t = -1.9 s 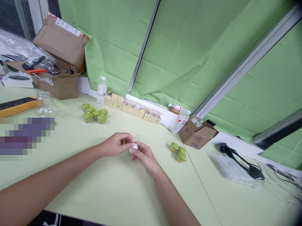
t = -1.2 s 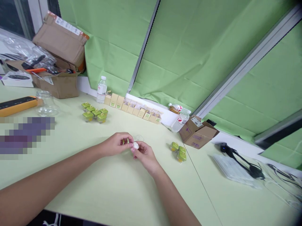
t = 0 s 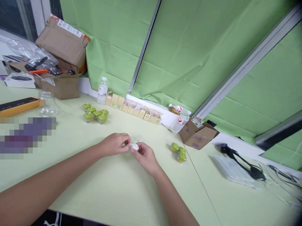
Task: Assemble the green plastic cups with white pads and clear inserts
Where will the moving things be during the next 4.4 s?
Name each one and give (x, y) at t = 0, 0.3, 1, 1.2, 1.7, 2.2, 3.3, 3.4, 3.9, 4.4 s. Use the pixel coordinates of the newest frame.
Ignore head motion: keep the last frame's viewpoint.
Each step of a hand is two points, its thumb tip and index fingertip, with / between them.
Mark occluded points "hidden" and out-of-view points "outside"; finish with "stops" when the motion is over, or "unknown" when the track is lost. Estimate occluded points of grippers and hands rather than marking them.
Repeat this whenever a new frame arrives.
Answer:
small white pad: (135, 147) (135, 146) (136, 146) (137, 146) (138, 144) (139, 143) (137, 144) (137, 144) (139, 141) (135, 142)
left hand: (128, 145)/(128, 146) (127, 143)/(126, 144) (129, 147)/(129, 147) (130, 147)/(131, 149) (132, 149)/(132, 151) (134, 146)/(135, 147) (131, 142)/(132, 143) (132, 140)/(131, 141) (136, 144)/(140, 138) (135, 142)/(137, 142)
right hand: (132, 150)/(133, 148) (133, 149)/(133, 148) (134, 149)/(133, 147) (135, 148)/(134, 147) (137, 147)/(134, 146) (137, 146)/(135, 142) (135, 149)/(137, 141) (135, 148)/(138, 141) (138, 146)/(140, 138) (140, 144)/(141, 143)

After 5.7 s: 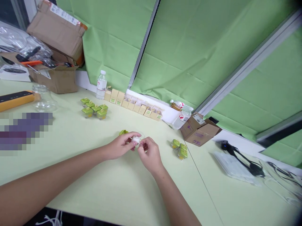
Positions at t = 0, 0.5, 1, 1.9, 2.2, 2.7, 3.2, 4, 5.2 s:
left hand: (137, 142)/(141, 136) (137, 137)/(140, 136) (139, 139)/(140, 136) (136, 135)/(138, 134) (136, 135)/(140, 135) (137, 136)/(140, 137) (136, 136)/(139, 140) (137, 138)/(141, 139) (137, 140)/(141, 136)
right hand: (141, 146)/(141, 147) (146, 146)/(145, 147) (144, 145)/(143, 146) (155, 140)/(154, 142) (149, 139)/(148, 142) (141, 141)/(141, 138) (139, 141)/(139, 138) (138, 142)/(133, 136) (138, 144)/(136, 133)

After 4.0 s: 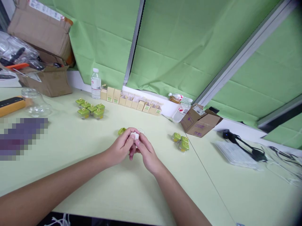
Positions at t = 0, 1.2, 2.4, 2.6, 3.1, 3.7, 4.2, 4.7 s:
small white pad: (135, 136) (136, 136) (143, 138) (141, 138) (138, 139) (139, 139) stops
right hand: (137, 140)/(131, 134) (137, 141)/(134, 130) (139, 140)/(133, 131) (137, 141)/(133, 134) (134, 144)/(130, 139) (133, 144)/(132, 131) (133, 144)/(133, 131) (135, 142)/(132, 136)

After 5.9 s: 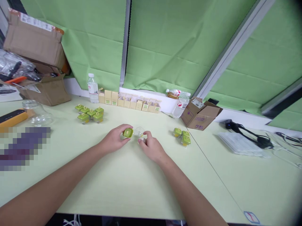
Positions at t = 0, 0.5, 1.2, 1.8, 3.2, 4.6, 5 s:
green plastic cup: (128, 133) (129, 137) (130, 142) (133, 146) (125, 133) (129, 141) (129, 143)
left hand: (129, 137)/(133, 129) (133, 142)/(136, 133) (135, 143)/(141, 137) (134, 143)/(142, 138) (131, 137)/(131, 128) (132, 144)/(138, 136) (131, 145)/(140, 137)
right hand: (141, 139)/(142, 135) (148, 132)/(146, 134) (137, 141)/(134, 142) (138, 142)/(141, 146) (150, 133)/(149, 131) (138, 140)/(132, 141) (139, 142)/(132, 146)

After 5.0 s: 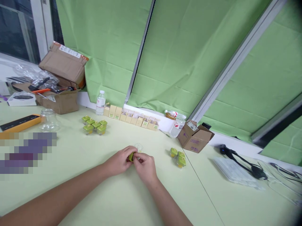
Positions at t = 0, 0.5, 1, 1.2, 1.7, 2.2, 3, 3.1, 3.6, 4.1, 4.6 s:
left hand: (129, 161)/(139, 154) (127, 161)/(138, 155) (128, 160)/(138, 153) (128, 160)/(137, 153) (128, 160)/(138, 153) (128, 161)/(138, 154) (132, 161)/(141, 153) (133, 161)/(141, 153) (131, 155)/(137, 152) (131, 156)/(132, 157) (130, 157)/(133, 158)
right hand: (137, 158)/(130, 161) (136, 159)/(130, 161) (135, 157)/(129, 156) (135, 157)/(129, 156) (134, 157)/(129, 155) (134, 158)/(129, 157) (135, 153)/(135, 155) (135, 153)/(136, 155) stops

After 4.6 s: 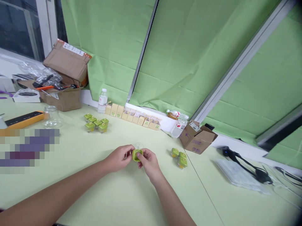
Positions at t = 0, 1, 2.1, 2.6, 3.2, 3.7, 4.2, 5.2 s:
green plastic cup: (137, 155) (128, 150) (127, 150) (127, 150) (128, 151) stops
left hand: (131, 156)/(134, 156) (129, 153)/(132, 147) (128, 154)/(131, 147) (129, 154)/(131, 148) (129, 155)/(132, 149) stops
right hand: (136, 152)/(138, 155) (138, 156)/(136, 154) (145, 159)/(144, 154) (147, 158)/(146, 156) (148, 158)/(146, 156) (148, 159)/(147, 159) (146, 157)/(144, 157) (147, 156)/(145, 156)

